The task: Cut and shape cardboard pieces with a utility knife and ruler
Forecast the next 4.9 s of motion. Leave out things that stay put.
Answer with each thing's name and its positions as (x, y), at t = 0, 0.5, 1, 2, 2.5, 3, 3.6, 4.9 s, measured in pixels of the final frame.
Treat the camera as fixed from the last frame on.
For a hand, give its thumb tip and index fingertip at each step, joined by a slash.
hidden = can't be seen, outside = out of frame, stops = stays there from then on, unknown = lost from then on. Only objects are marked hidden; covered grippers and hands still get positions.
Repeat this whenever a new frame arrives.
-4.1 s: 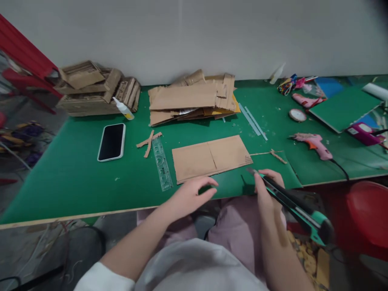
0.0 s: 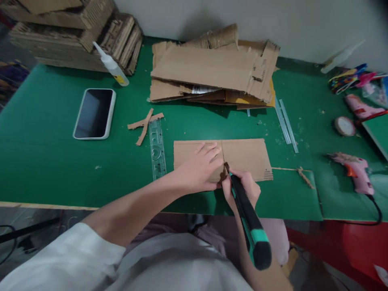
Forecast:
black and green utility knife: hidden (251, 210) (251, 213) (263, 198) (248, 193) (262, 198) (254, 195) hidden

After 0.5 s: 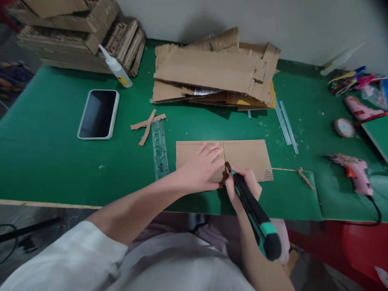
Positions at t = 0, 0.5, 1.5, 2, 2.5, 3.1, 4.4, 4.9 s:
black and green utility knife: (252, 209) (252, 212) (264, 197) (249, 193) (263, 198) (255, 194) hidden (255, 189)
right hand: (230, 176)/(231, 170) (230, 177)/(231, 172) (232, 167)/(235, 163) (228, 168)/(229, 162) (231, 168)/(234, 164) (229, 167)/(230, 162) unknown

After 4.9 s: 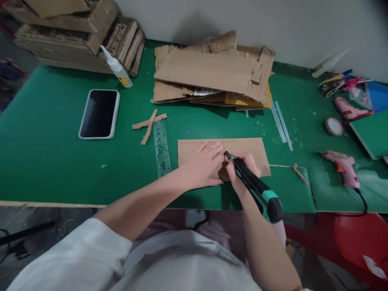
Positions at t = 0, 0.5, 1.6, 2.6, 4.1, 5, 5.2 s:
black and green utility knife: (253, 184) (252, 201) (269, 226) (265, 230) (260, 230) (255, 234) (252, 233)
left hand: (222, 182)/(224, 160) (222, 180)/(222, 162) (224, 181)/(222, 177) (225, 180)/(223, 180) stops
right hand: (230, 161)/(230, 157) (230, 173)/(232, 167) (236, 188)/(238, 182) (234, 186)/(236, 182) (233, 189)/(234, 185) stops

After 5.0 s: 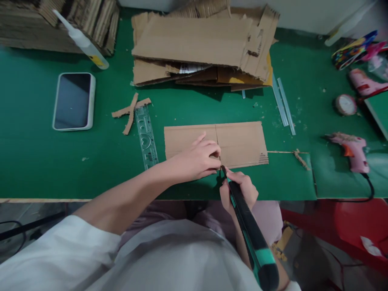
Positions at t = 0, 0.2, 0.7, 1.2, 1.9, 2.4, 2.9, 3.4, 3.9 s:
black and green utility knife: (247, 226) (244, 225) (255, 225) (249, 224) (248, 220) (253, 222) (256, 223) (248, 221) (256, 215)
left hand: (218, 169)/(216, 169) (219, 169)/(216, 170) (217, 170)/(216, 169) (218, 170)/(215, 170) (218, 169)/(217, 170) (218, 170)/(217, 169) (217, 170)/(216, 169) (218, 170)/(217, 169) (216, 157)/(216, 157)
right hand: (225, 180)/(225, 175) (224, 178)/(224, 175) (226, 181)/(229, 176) (224, 182)/(226, 176) (224, 179)/(226, 173) (225, 179)/(228, 175) (227, 180)/(229, 176) (224, 180)/(225, 175) (229, 177)/(232, 172)

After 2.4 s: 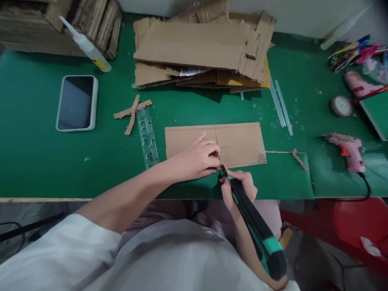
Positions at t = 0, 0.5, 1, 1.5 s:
black and green utility knife: (251, 220) (254, 221) (247, 219) (254, 213)
left hand: (217, 169)/(216, 169) (217, 170)/(216, 169) (218, 169)/(216, 169) (215, 157)/(215, 157)

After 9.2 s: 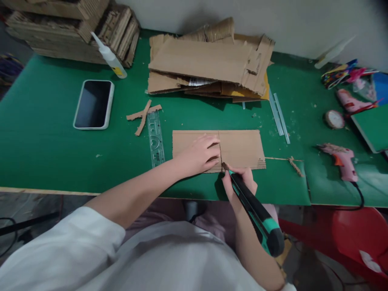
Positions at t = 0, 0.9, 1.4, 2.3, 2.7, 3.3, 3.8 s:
black and green utility knife: (252, 207) (250, 209) (244, 205) (245, 207) (245, 206) (247, 212) (247, 212)
right hand: (237, 195)/(235, 184) (224, 173)/(225, 168) (224, 174)/(226, 169) (225, 175)/(225, 170) (224, 175)/(224, 171) (224, 176)/(225, 173) (224, 178)/(228, 175)

